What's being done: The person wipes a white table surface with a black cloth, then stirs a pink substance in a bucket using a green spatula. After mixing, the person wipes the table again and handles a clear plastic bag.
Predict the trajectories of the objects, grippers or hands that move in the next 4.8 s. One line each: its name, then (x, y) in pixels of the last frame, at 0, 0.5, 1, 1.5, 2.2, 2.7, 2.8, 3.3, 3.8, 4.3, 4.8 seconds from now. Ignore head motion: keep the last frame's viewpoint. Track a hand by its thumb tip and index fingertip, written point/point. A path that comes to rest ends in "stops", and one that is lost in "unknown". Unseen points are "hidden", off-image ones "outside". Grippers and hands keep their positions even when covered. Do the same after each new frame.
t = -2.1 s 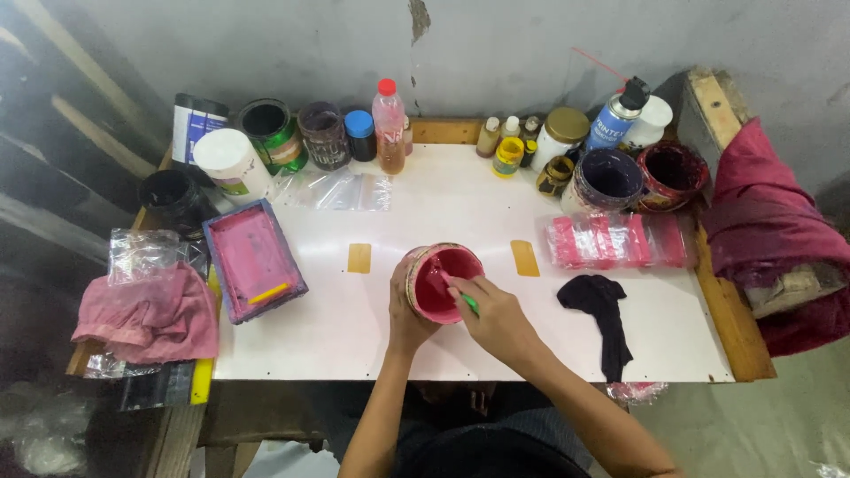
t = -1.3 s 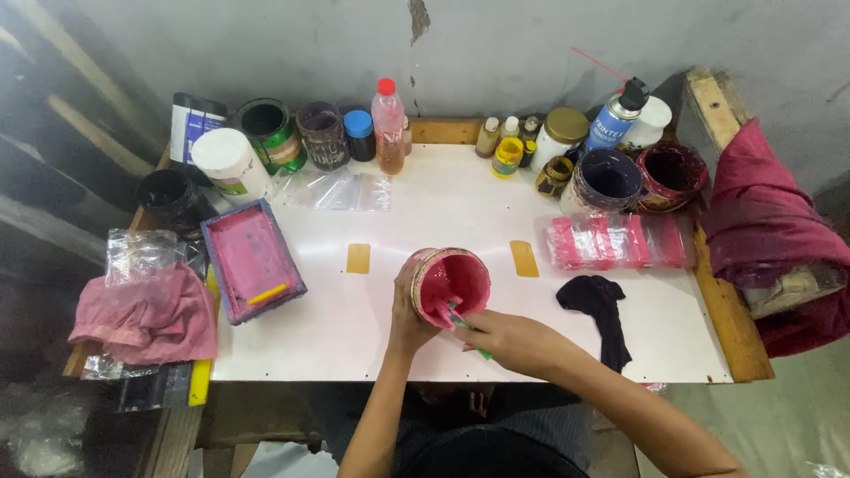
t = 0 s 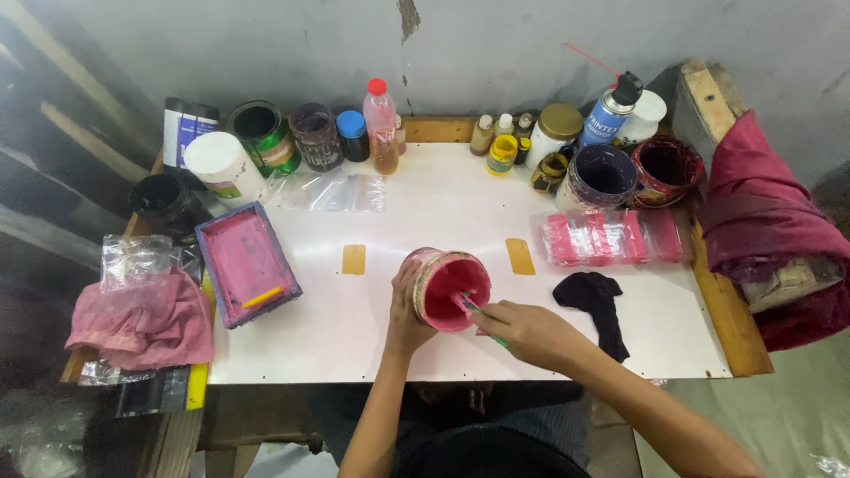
green-handled spatula: (477, 315) (485, 307) (484, 302) (487, 305) (479, 321) (485, 317) (487, 312) (468, 304) (464, 312) (452, 314) (443, 321)
left hand: (457, 304)/(423, 269) (453, 302)/(432, 271) (455, 298)/(423, 268) (454, 300)/(418, 269) (452, 304)/(416, 274) (449, 301)/(421, 272) (448, 301)/(419, 271) (452, 303)/(421, 271) (453, 304)/(420, 270) (452, 300)/(407, 268) (452, 299)/(403, 265)
right hand: (486, 331)/(473, 320) (493, 324)/(486, 315) (494, 297)/(483, 296) (507, 303)/(490, 300) (482, 337)/(472, 312) (487, 327)/(477, 312) (487, 324)/(478, 307) (472, 328)/(466, 312) (465, 326)/(459, 306) (449, 327)/(445, 314) (443, 330)/(437, 317)

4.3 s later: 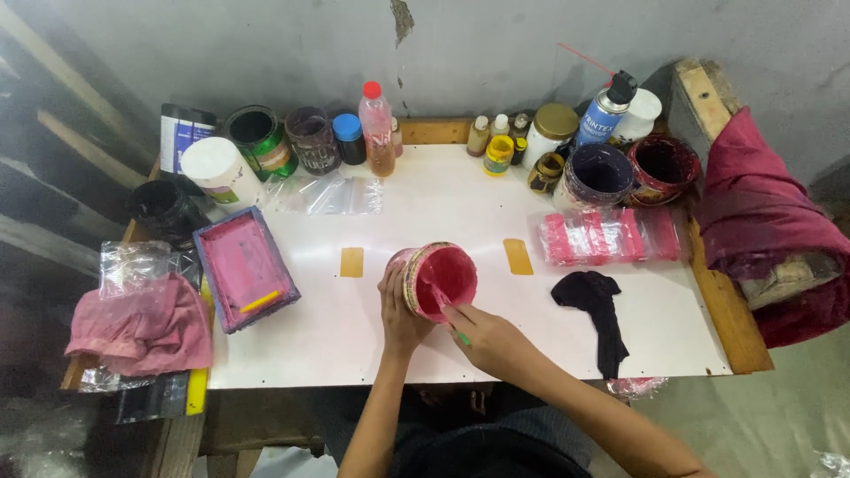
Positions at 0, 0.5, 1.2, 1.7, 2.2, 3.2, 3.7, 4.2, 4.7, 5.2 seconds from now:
green-handled spatula: (450, 315) (442, 321) (454, 307) (464, 301) (463, 310) (479, 322) (474, 311) (482, 317) (480, 319) (481, 309)
left hand: (450, 301)/(406, 269) (450, 299)/(401, 267) (459, 313)/(411, 268) (455, 307)/(416, 270) (455, 308)/(418, 271) (450, 305)/(426, 275) (449, 297)/(410, 269) (452, 301)/(408, 272) (454, 304)/(406, 271) (449, 299)/(415, 269)
right hand: (448, 327)/(443, 315) (442, 330)/(435, 317) (466, 325)/(457, 318) (474, 323)/(468, 313) (473, 337)/(468, 329) (483, 332)/(478, 325) (492, 309)/(479, 306) (489, 331)/(481, 307) (486, 340)/(474, 310) (482, 323)/(476, 311)

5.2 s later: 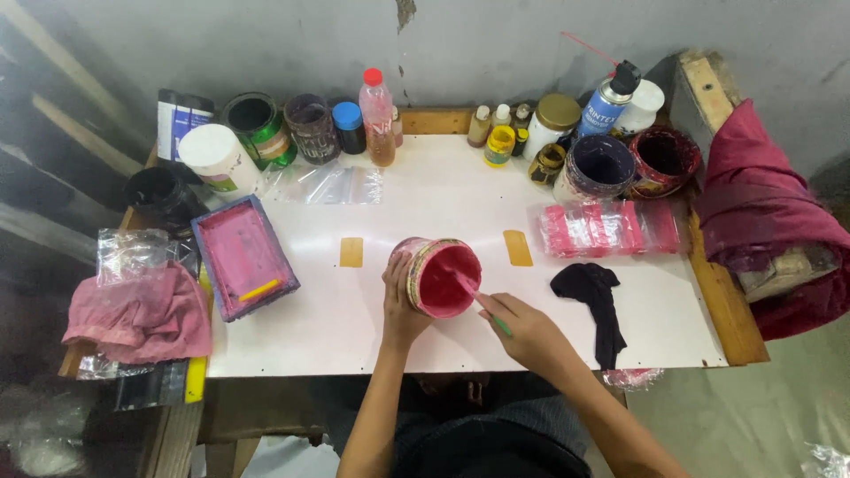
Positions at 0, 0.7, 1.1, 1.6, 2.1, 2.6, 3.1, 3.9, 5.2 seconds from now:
small bucket of pink ink: (440, 276) (437, 277) (436, 275) (450, 292) (451, 295) (452, 296) (442, 286) (439, 289) (433, 281)
green-handled spatula: (481, 301) (480, 295) (503, 281) (476, 249) (453, 272) (461, 250) (454, 277) (439, 280) (457, 296)
left hand: (448, 291)/(414, 261) (457, 293)/(407, 256) (461, 296)/(407, 257) (464, 324)/(429, 265) (462, 331)/(432, 268) (466, 333)/(434, 265) (458, 322)/(417, 264) (457, 325)/(416, 266) (461, 307)/(406, 260)
right hand: (482, 315)/(475, 303) (498, 292)/(482, 289) (522, 271)/(507, 272) (470, 241)/(470, 245) (447, 272)/(440, 275) (455, 240)/(452, 250) (445, 280)/(443, 286) (428, 280)/(424, 276) (465, 304)/(448, 293)

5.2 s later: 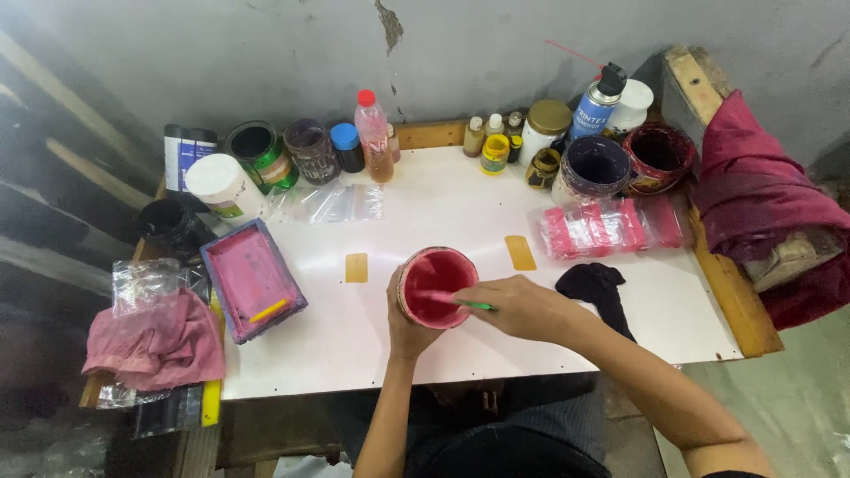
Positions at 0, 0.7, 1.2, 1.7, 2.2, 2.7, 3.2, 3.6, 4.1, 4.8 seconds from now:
green-handled spatula: (461, 301) (470, 302) (466, 309) (461, 299) (467, 290) (472, 307) (480, 294) (481, 308) (481, 303) (462, 300)
left hand: (467, 313)/(409, 270) (448, 297)/(412, 275) (454, 300)/(410, 274) (456, 300)/(405, 269) (451, 296)/(417, 273) (451, 298)/(412, 273) (450, 290)/(408, 267) (453, 296)/(409, 269) stops
right hand: (469, 308)/(452, 299) (477, 319)/(467, 305) (469, 322)/(459, 308) (467, 315)/(456, 298) (481, 310)/(465, 294) (479, 306)/(467, 302) (502, 289)/(486, 288) (487, 317)/(475, 307) (485, 315)/(478, 306) (468, 317)/(461, 299)

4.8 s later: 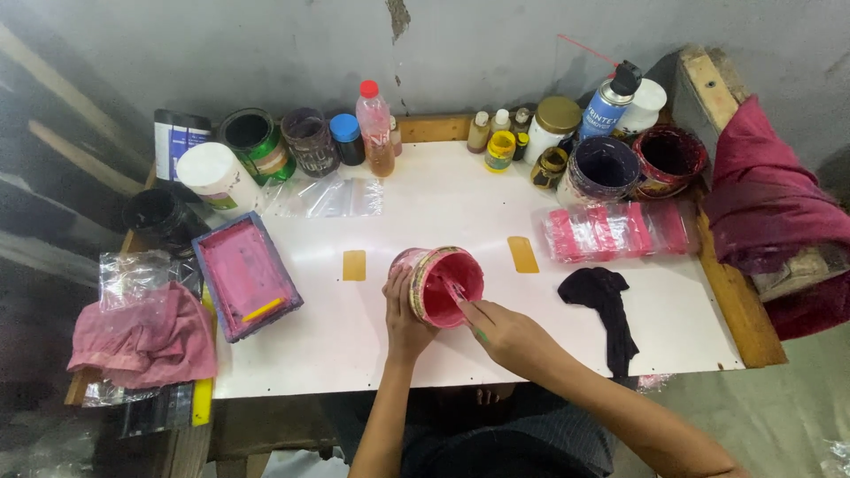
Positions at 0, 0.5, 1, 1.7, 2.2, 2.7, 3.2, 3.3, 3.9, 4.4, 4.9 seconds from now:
green-handled spatula: (464, 307) (452, 302) (454, 321) (453, 322) (471, 308) (478, 308) (482, 307) (480, 306) (494, 305) (490, 316) (498, 306)
left hand: (453, 304)/(411, 273) (460, 308)/(406, 267) (462, 315)/(410, 267) (456, 306)/(408, 268) (460, 309)/(415, 270) (459, 308)/(421, 276) (451, 298)/(419, 273) (453, 299)/(419, 273) (448, 291)/(406, 268) (450, 300)/(418, 275) (453, 301)/(429, 275)
right hand: (469, 325)/(463, 305) (460, 327)/(451, 312) (461, 342)/(450, 331) (450, 331)/(441, 324) (479, 334)/(472, 318) (480, 329)/(473, 311) (485, 311)/(474, 307) (486, 306)/(474, 305) (517, 302)/(499, 299) (495, 327)/(481, 312) (497, 315)/(489, 304)

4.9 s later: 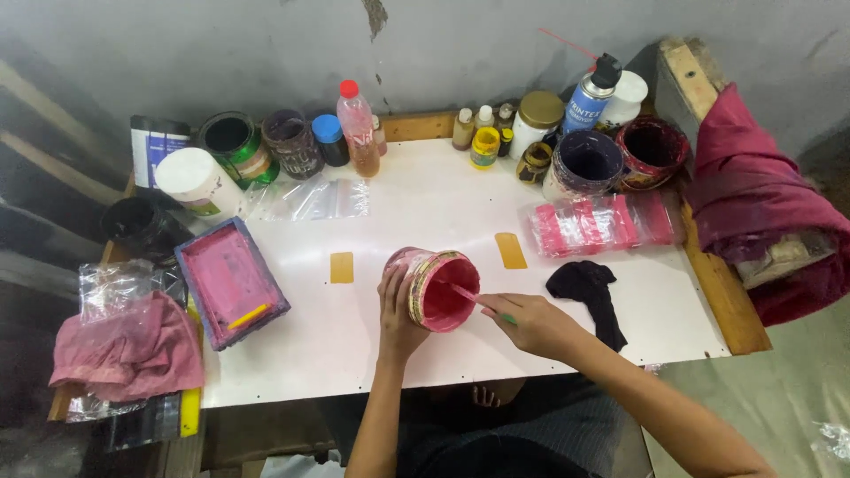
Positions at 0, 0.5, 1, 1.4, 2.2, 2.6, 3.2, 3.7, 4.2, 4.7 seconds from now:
small bucket of pink ink: (434, 287) (434, 279) (439, 271) (443, 268) (429, 274) (434, 271) (443, 269) (441, 271) (439, 271) (442, 263)
green-handled spatula: (483, 304) (488, 296) (492, 278) (490, 286) (469, 304) (476, 298) (496, 289) (488, 310) (482, 295) (484, 284)
left hand: (440, 299)/(414, 275) (444, 294)/(411, 266) (450, 296)/(422, 244) (450, 290)/(426, 243) (438, 290)/(406, 260) (443, 285)/(414, 253) (445, 282)/(429, 248) (448, 285)/(429, 252) (447, 286)/(426, 249) (447, 280)/(428, 235)
right hand: (483, 313)/(475, 302) (489, 305)/(479, 295) (495, 288)/(485, 279) (498, 291)/(488, 284) (470, 313)/(459, 299) (476, 310)/(468, 297) (496, 301)/(490, 286) (494, 315)/(484, 301) (486, 311)/(479, 295) (490, 309)/(481, 289)

